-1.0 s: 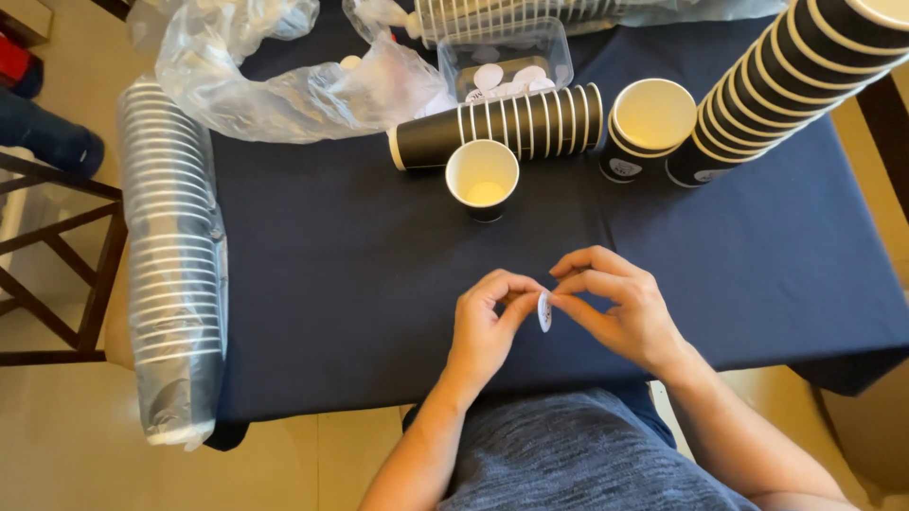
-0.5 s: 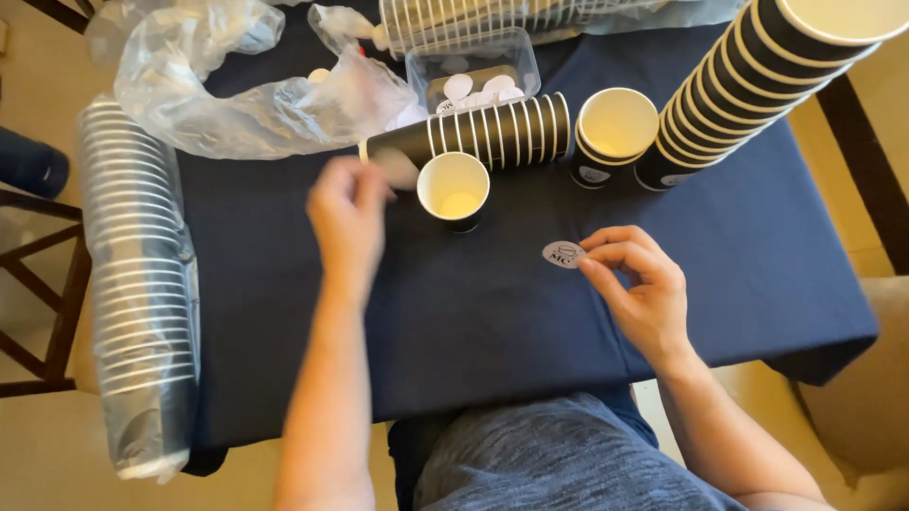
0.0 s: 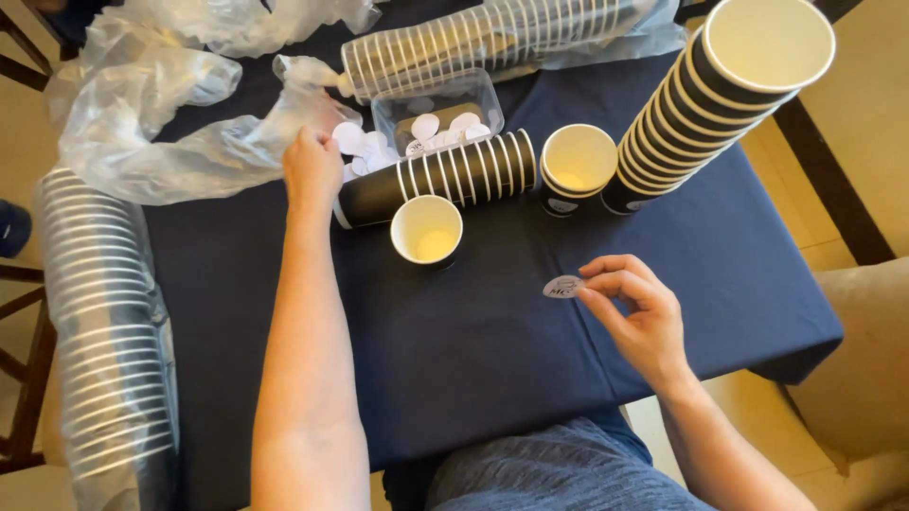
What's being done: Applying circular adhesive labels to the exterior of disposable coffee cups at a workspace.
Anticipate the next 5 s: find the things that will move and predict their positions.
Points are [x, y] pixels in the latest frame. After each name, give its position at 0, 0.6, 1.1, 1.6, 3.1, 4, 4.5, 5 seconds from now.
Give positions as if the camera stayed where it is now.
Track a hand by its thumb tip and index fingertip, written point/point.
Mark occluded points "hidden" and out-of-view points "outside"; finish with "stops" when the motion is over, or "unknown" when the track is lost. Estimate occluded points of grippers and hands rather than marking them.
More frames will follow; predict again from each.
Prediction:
black paper coffee cup: [428, 233] [428, 233] [428, 231] [437, 239] [494, 383] [480, 362] [484, 359] [480, 345]
round white MC logo sticker: [562, 287] [539, 294] [517, 278] [521, 285] [565, 229] [564, 220] [558, 217] [539, 231]
left hand: [328, 139]/[326, 142] [336, 138]/[336, 131] [450, 265]/[374, 206] [467, 272]/[414, 217] [485, 403]/[505, 312] [508, 395]/[497, 312] [494, 377]/[480, 312] [490, 369]/[470, 306]
right hand: [581, 289]/[583, 291] [558, 294]/[558, 295] [537, 296]/[535, 286] [539, 308]/[537, 297] [523, 368]/[557, 251] [528, 371]/[553, 242] [518, 354]/[550, 237] [536, 329]/[544, 255]

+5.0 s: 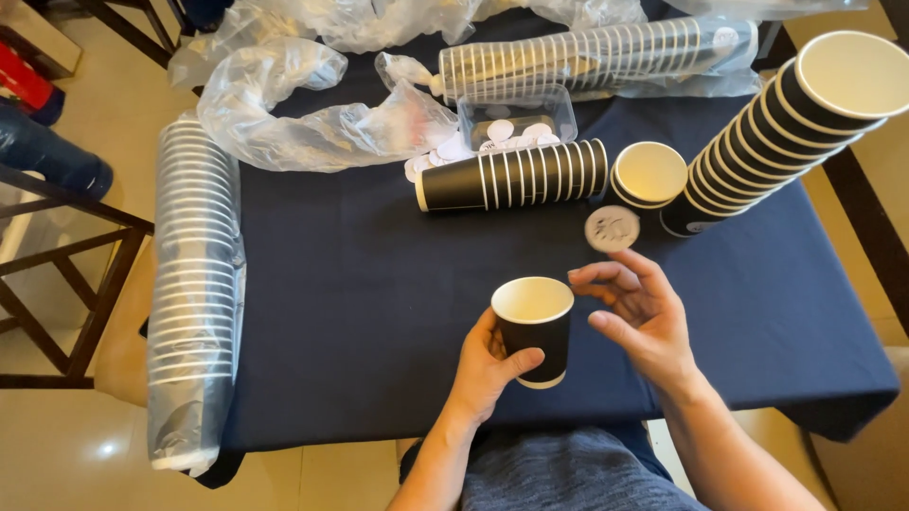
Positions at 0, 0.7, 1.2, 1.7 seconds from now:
black paper coffee cup: [534, 331] [532, 332] [518, 320] [513, 310]
round white MC logo sticker: [612, 229] [591, 300] [588, 303] [578, 316]
left hand: [542, 353]/[524, 298] [546, 356]/[519, 301] [524, 333]/[491, 284] [511, 318]/[470, 270]
right hand: [595, 319]/[613, 252] [608, 305]/[609, 309] [603, 301]/[606, 309] [590, 310]/[591, 320]

